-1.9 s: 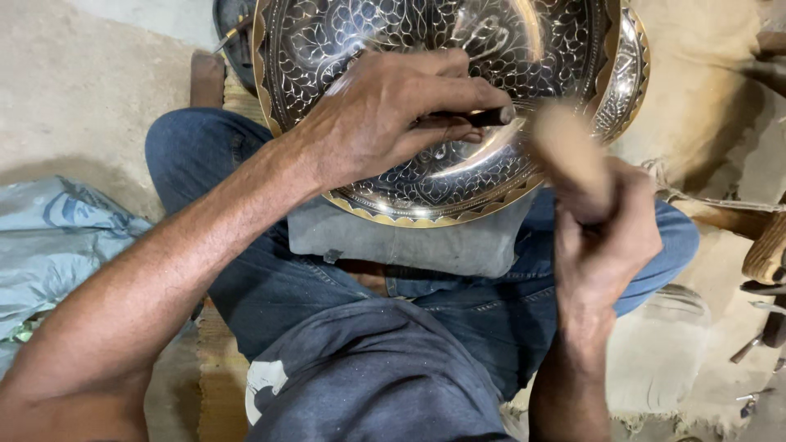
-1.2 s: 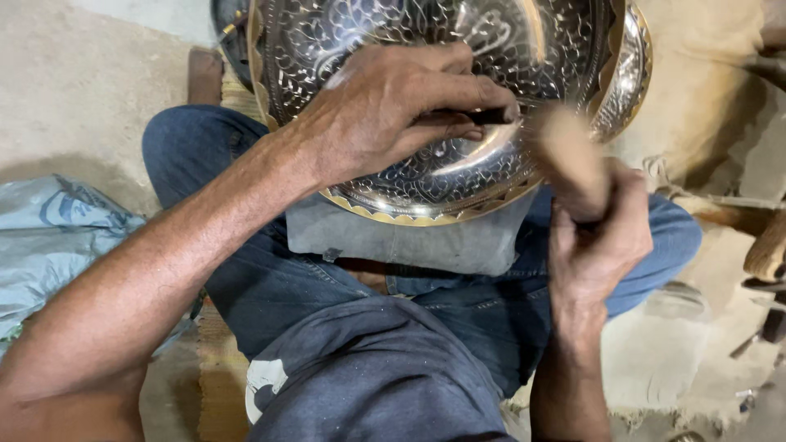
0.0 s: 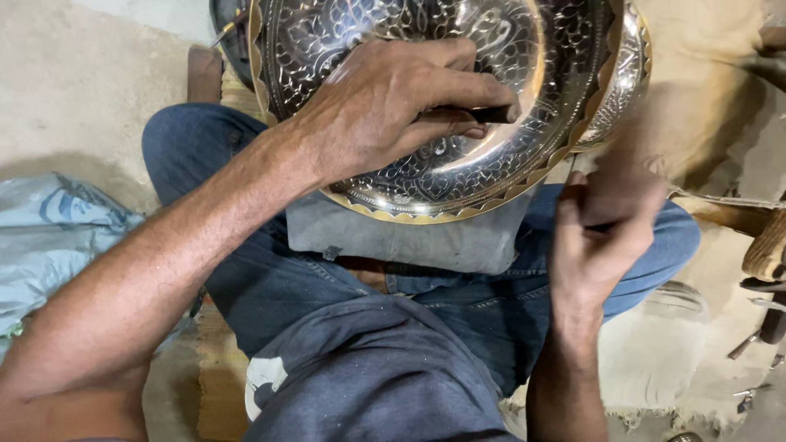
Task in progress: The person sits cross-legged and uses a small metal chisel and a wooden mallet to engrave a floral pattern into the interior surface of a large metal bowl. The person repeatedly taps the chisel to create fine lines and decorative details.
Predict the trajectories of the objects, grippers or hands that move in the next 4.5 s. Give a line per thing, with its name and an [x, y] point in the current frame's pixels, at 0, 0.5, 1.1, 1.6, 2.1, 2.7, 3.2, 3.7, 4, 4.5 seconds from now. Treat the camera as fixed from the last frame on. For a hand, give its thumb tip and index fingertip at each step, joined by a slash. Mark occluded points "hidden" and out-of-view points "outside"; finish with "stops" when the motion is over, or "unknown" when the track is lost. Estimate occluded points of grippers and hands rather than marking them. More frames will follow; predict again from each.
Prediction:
small metal chisel: [496, 114] [496, 116] [474, 96] [478, 92] [479, 90] [482, 90] [480, 93] [474, 83] [479, 84] [480, 88]
wooden block mallet: [632, 160] [648, 149] [556, 141] [659, 136] [588, 139] [694, 150] [710, 176] [579, 135] [598, 129] [563, 129]
left hand: [476, 136]/[512, 102] [476, 136]/[511, 105] [462, 117]/[485, 81] [471, 124]/[488, 77] [473, 125]/[488, 77] [470, 121]/[491, 75] [473, 125]/[490, 76] [468, 110]/[490, 74] [466, 111]/[485, 73] [466, 116]/[490, 74]
right hand: [570, 196]/[621, 166] [565, 191]/[617, 155] [566, 182]/[606, 134] [615, 172]/[676, 131] [596, 167]/[655, 143] [604, 175]/[663, 138] [619, 180]/[713, 151] [593, 185]/[635, 158] [590, 185]/[626, 154] [596, 178]/[633, 151]

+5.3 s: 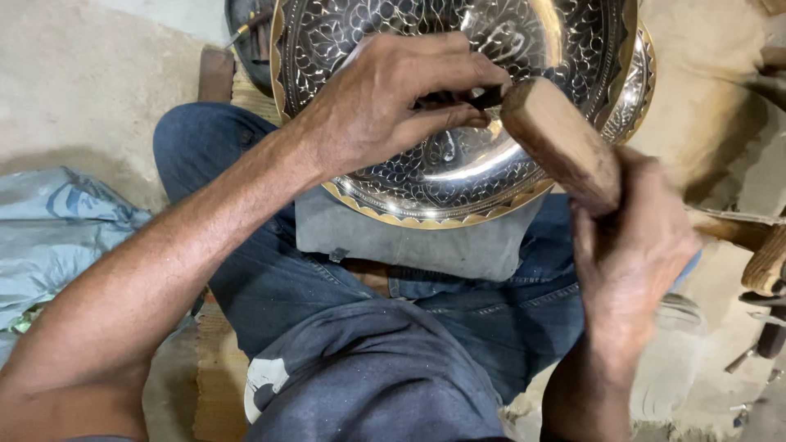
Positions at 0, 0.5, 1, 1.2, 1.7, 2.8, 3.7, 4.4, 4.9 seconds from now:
small metal chisel: [489, 97] [489, 97] [492, 97] [499, 96] [498, 97] [509, 97] [504, 100] [509, 101] [496, 98]
wooden block mallet: [564, 145] [559, 148] [564, 143] [588, 137] [580, 138] [691, 136] [571, 148] [622, 148] [563, 143]
left hand: [474, 120]/[504, 80] [475, 122]/[504, 80] [478, 124]/[508, 82] [474, 118]/[508, 79] [474, 122]/[509, 77] [485, 121]/[530, 82] [487, 120]/[529, 79] [488, 124]/[534, 88] [483, 122]/[518, 76]
right hand: [584, 203]/[620, 166] [587, 206]/[633, 166] [580, 204]/[625, 166] [596, 193]/[664, 160] [595, 193]/[646, 155] [594, 199]/[671, 167] [584, 208]/[643, 167] [570, 201]/[625, 178] [568, 197]/[598, 178]

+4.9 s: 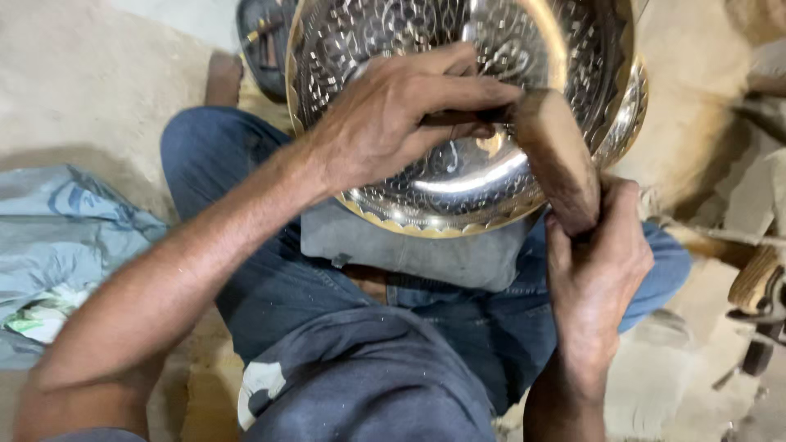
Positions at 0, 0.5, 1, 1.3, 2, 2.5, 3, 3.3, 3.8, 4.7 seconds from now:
small metal chisel: [496, 114] [433, 98] [452, 101] [449, 107] hidden hidden hidden hidden hidden hidden
wooden block mallet: [559, 160] [588, 175] [596, 142] [532, 117] [538, 115] [538, 117] [530, 122] [543, 118] [546, 120] [521, 121]
left hand: [483, 136]/[518, 94] [452, 123]/[452, 82] [449, 123]/[458, 88] [450, 124]/[453, 84] [441, 124]/[451, 93] [443, 123]/[448, 81] [444, 125]/[454, 85] [443, 124]/[453, 83] [442, 125]/[454, 76] [440, 126]/[444, 88]
right hand: [563, 212]/[592, 194] [530, 205]/[534, 198] [580, 206]/[638, 160] [588, 183]/[614, 120] [610, 134]/[640, 113] [630, 145]/[639, 116] [613, 151]/[634, 135] [624, 151]/[645, 132] [604, 166]/[641, 127] [589, 174]/[611, 153]

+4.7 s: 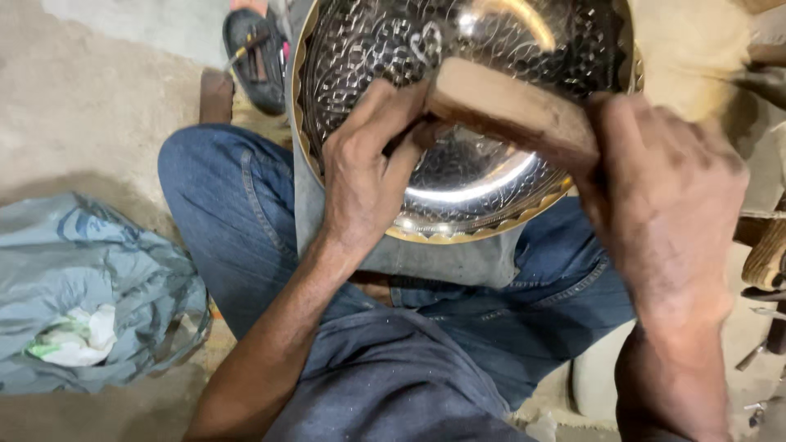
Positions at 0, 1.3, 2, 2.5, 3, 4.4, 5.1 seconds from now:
wooden block mallet: [516, 113] [506, 133] [523, 100] [497, 112] [492, 125] [622, 122] [552, 107]
left hand: [434, 125]/[435, 86] [424, 129]/[434, 85] [421, 132]/[430, 92] [416, 133]/[428, 99] [418, 134]/[430, 99] [426, 139]/[440, 97] [424, 141]/[440, 100]
right hand: [590, 161]/[610, 138] [577, 154]/[600, 138] [561, 161]/[577, 140] [535, 175]/[574, 155] [543, 181]/[569, 155] [571, 154]/[630, 120] [559, 184]/[566, 155]

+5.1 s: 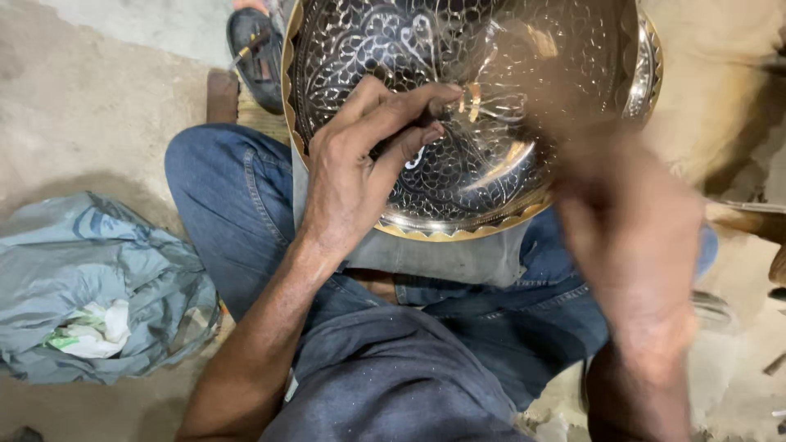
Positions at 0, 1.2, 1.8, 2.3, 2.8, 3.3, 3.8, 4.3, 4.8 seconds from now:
small metal chisel: [431, 110] [433, 114] [416, 124] [401, 131] [403, 132] [410, 123] [418, 114] [425, 105] [432, 109]
wooden block mallet: [559, 98] [608, 134] [489, 134] [529, 122] [503, 115] [483, 122] [493, 124] [583, 75] [553, 68]
left hand: [427, 136]/[442, 95] [424, 137]/[436, 100] [421, 141]/[431, 105] [414, 137]/[409, 107] [418, 143]/[405, 122] [414, 148]/[410, 132] [413, 136]/[403, 92] [431, 134]/[422, 96] [437, 135]/[429, 106]
right hand: [567, 179]/[573, 148] [563, 193]/[573, 171] [548, 201]/[568, 158] [565, 182]/[595, 132] [556, 163]/[578, 105] [552, 174]/[555, 93] [563, 177]/[574, 106] [583, 141]/[593, 109] [583, 134]/[611, 92]

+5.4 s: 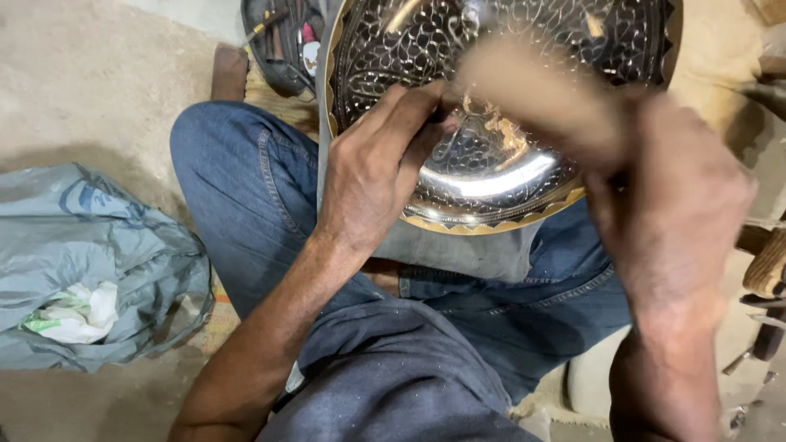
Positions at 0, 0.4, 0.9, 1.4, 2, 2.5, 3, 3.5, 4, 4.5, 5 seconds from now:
wooden block mallet: [547, 104] [585, 91] [548, 112] [557, 108] [517, 132] [526, 116] [523, 117] [535, 105] [566, 100] [587, 90] [561, 97]
left hand: [450, 129]/[446, 96] [441, 134]/[438, 101] [443, 131]/[436, 93] [441, 134]/[435, 97] [436, 135]/[430, 93] [429, 130]/[430, 92] [436, 132]/[428, 99] [438, 132]/[435, 99] [437, 141]/[432, 103] stops
right hand: [599, 157]/[629, 119] [601, 155]/[627, 124] [598, 156]/[624, 123] [597, 154]/[620, 118] [580, 143]/[610, 128] [604, 138]/[628, 132] [585, 141]/[616, 125] [592, 153]/[619, 125] [593, 160]/[625, 127] [588, 149]/[627, 124] [588, 166]/[619, 141]

